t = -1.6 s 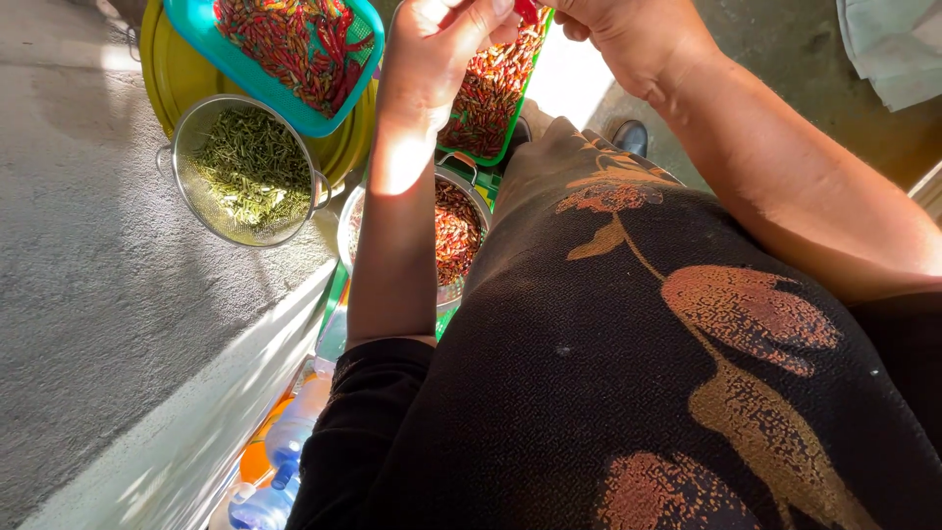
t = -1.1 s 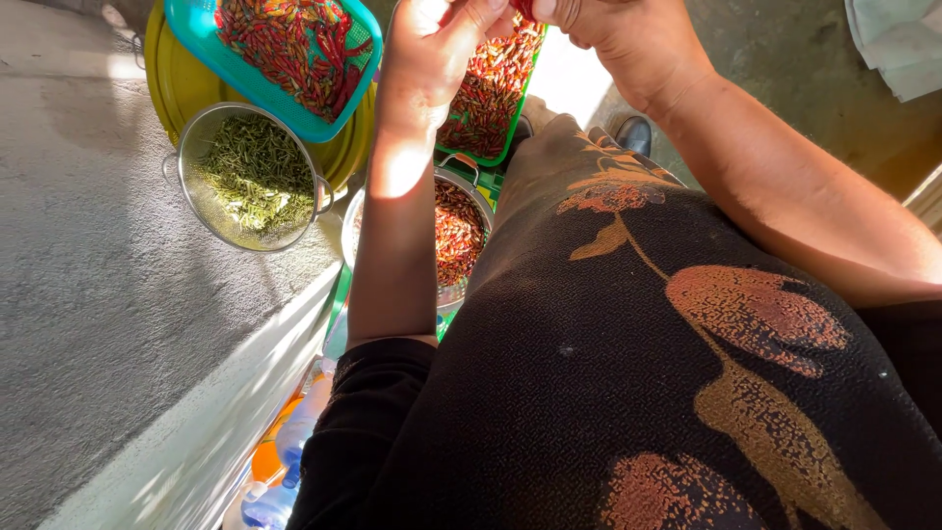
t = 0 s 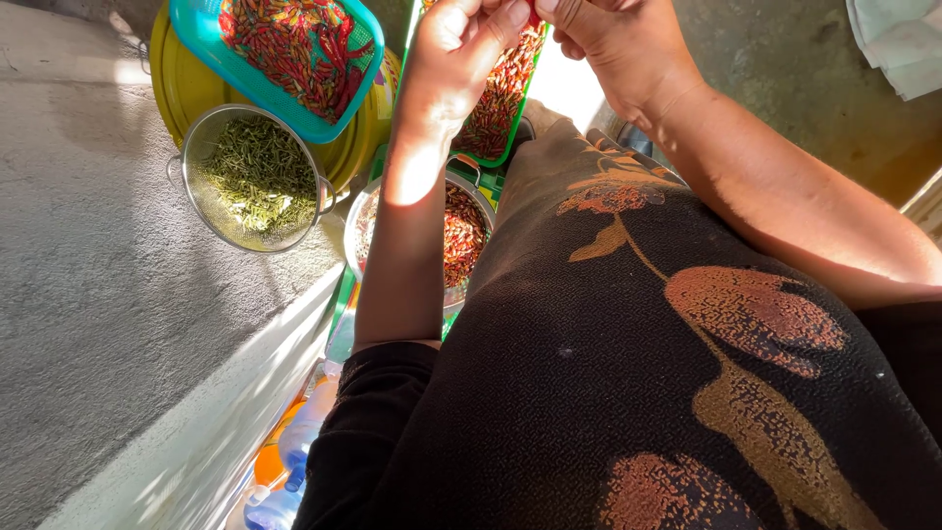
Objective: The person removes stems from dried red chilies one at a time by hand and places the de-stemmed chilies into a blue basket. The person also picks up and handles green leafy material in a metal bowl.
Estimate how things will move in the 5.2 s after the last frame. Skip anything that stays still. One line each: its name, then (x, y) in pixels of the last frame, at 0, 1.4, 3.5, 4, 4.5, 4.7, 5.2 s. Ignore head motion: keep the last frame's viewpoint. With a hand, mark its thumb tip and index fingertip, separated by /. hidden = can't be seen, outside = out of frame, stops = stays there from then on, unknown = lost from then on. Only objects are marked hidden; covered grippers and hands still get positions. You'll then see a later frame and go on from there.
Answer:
left hand: (525, 6)/(519, 18) (510, 25)/(509, 41) unknown
right hand: outside/(565, 16) (531, 28)/(526, 41) (503, 128)/(498, 129) (510, 135)/(503, 133) (507, 134)/(502, 132) (504, 133)/(500, 132) (497, 135)/(492, 134)

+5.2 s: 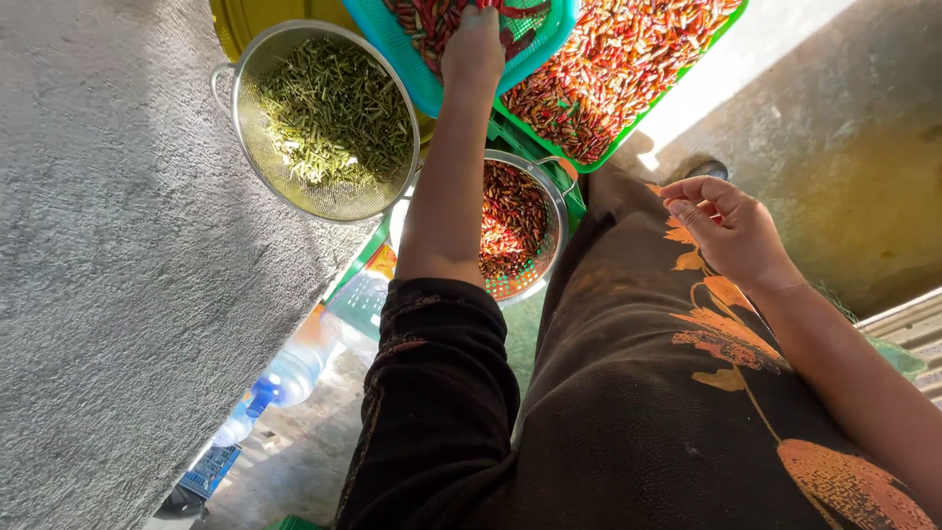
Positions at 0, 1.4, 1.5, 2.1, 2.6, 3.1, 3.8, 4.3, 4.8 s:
large red chili: (486, 6) outside outside outside outside outside outside outside outside
left hand: (497, 39)/(489, 10) outside outside outside outside outside outside outside outside
right hand: (672, 207)/(663, 200) outside outside outside outside outside outside outside outside

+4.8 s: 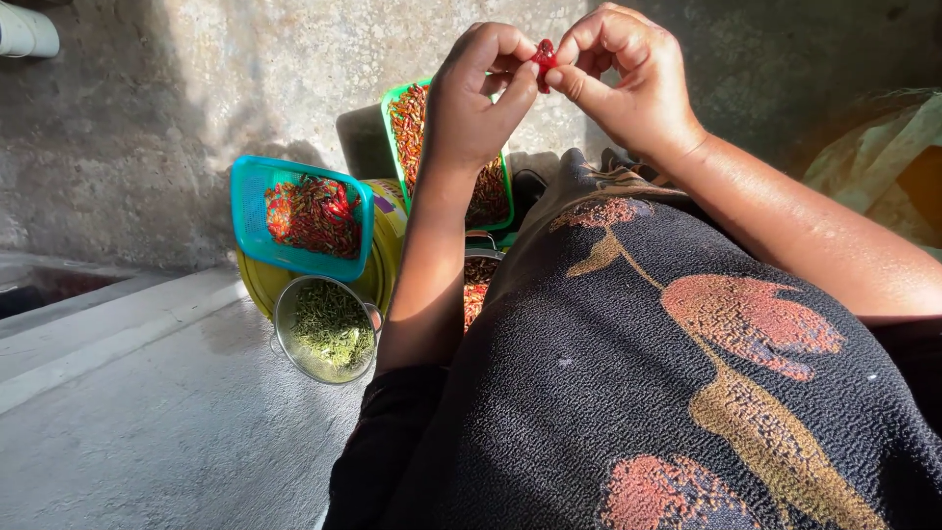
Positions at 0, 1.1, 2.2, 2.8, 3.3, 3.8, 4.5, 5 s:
large red chili: (545, 62) (541, 96) (544, 73) (543, 60) stops
left hand: (529, 67)/(529, 64) (526, 82)/(534, 84) (525, 70)/(524, 74) (527, 53)/(522, 58) (524, 50)/(521, 57) (530, 61)/(535, 59) (527, 60)/(521, 70) (523, 57)/(527, 51)
right hand: (543, 63)/(562, 72) (560, 84)/(561, 87) (550, 69)/(561, 71) (543, 69)/(558, 60) (550, 59)/(560, 61) (550, 59)/(557, 59) (554, 62)/(558, 64) (559, 59)/(565, 67)

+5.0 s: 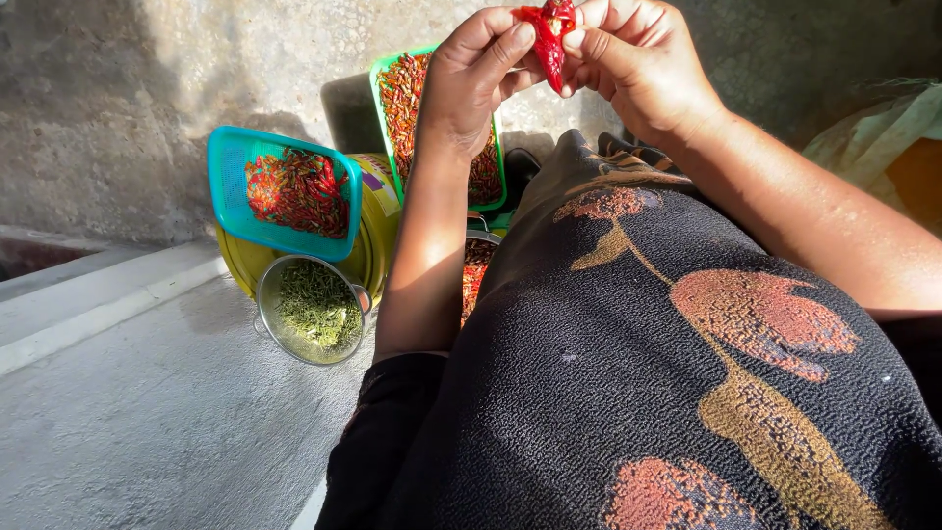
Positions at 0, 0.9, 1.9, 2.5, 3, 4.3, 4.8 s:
large red chili: (551, 40) (553, 35) (554, 34) (556, 39) (545, 54) (547, 71) (597, 93)
left hand: (528, 33)/(533, 26) (539, 52)/(533, 65) (545, 60)/(538, 69) (533, 64)/(542, 64) (497, 54)/(506, 63) (519, 69)/(529, 71) (569, 82)/(560, 106)
right hand: (567, 37)/(573, 46) (552, 46)/(565, 57) (562, 52)/(569, 57) (577, 55)/(570, 59) (562, 67)/(562, 68) (571, 82)/(563, 73) (631, 51)/(614, 69)

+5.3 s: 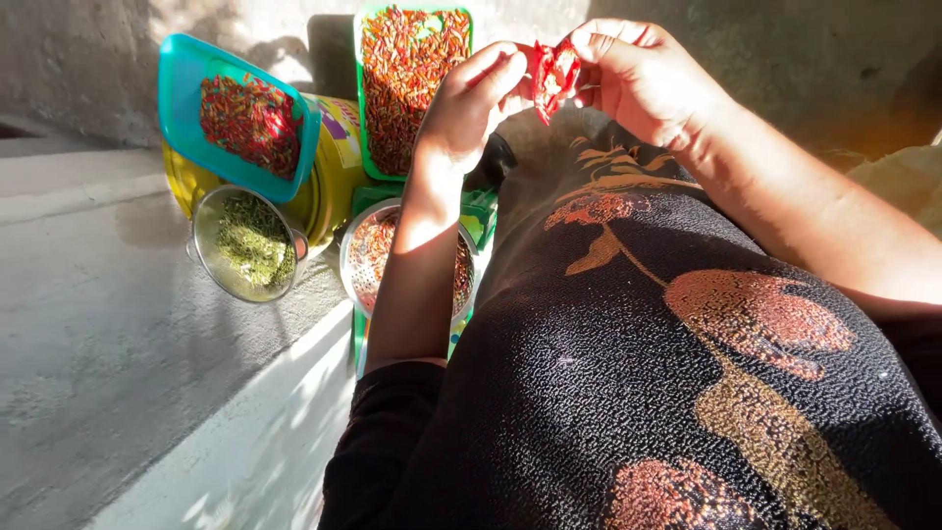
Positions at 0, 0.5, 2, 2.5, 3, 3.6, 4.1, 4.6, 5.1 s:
large red chili: (552, 78) (503, 43) (262, 110) hidden hidden hidden hidden hidden hidden
left hand: (519, 61)/(530, 59) (483, 68)/(489, 80) (259, 113)/(266, 116) unknown
right hand: (576, 43)/(573, 54) (523, 20)/(525, 32) (549, 90)/(546, 103) (540, 98)/(540, 112) (540, 100)/(540, 115) (529, 99)/(531, 113) (531, 100)/(532, 114) (532, 101)/(531, 116) (534, 111)/(533, 125)

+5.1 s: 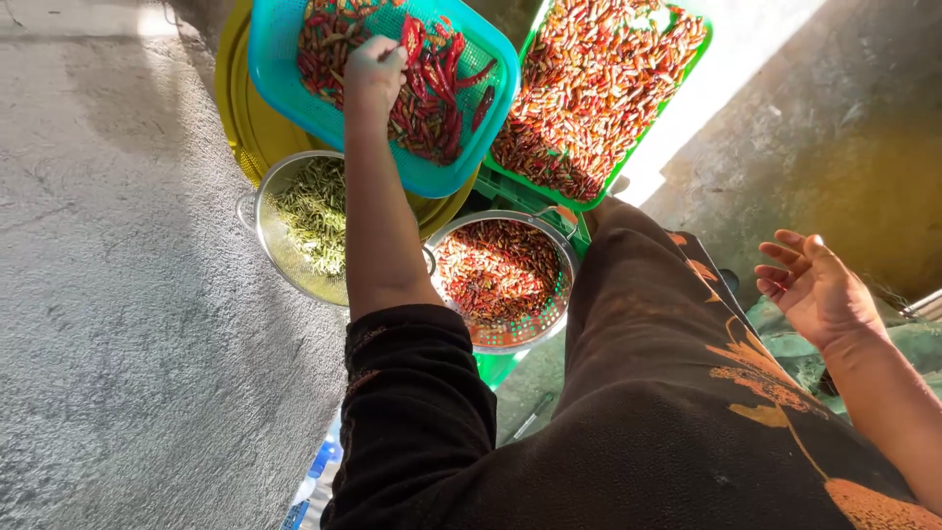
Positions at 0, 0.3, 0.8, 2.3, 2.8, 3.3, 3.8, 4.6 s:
slender red chili: hidden hidden hidden (604, 185) (801, 291) (753, 250) (748, 271) (800, 328)
left hand: (401, 49)/(404, 52) (392, 30)/(396, 40) (363, 26)/(360, 20) (593, 216)/(591, 220) (766, 319)/(762, 327) (690, 277)/(677, 258) (745, 287)/(723, 280) (781, 333)/(780, 334)
right hand: (809, 236)/(782, 237) (807, 242)/(780, 241) (782, 245)/(759, 243) (820, 261)/(797, 250) (854, 332)/(817, 295) (778, 235)/(790, 242) (772, 268)/(783, 259) (814, 335)/(811, 319)

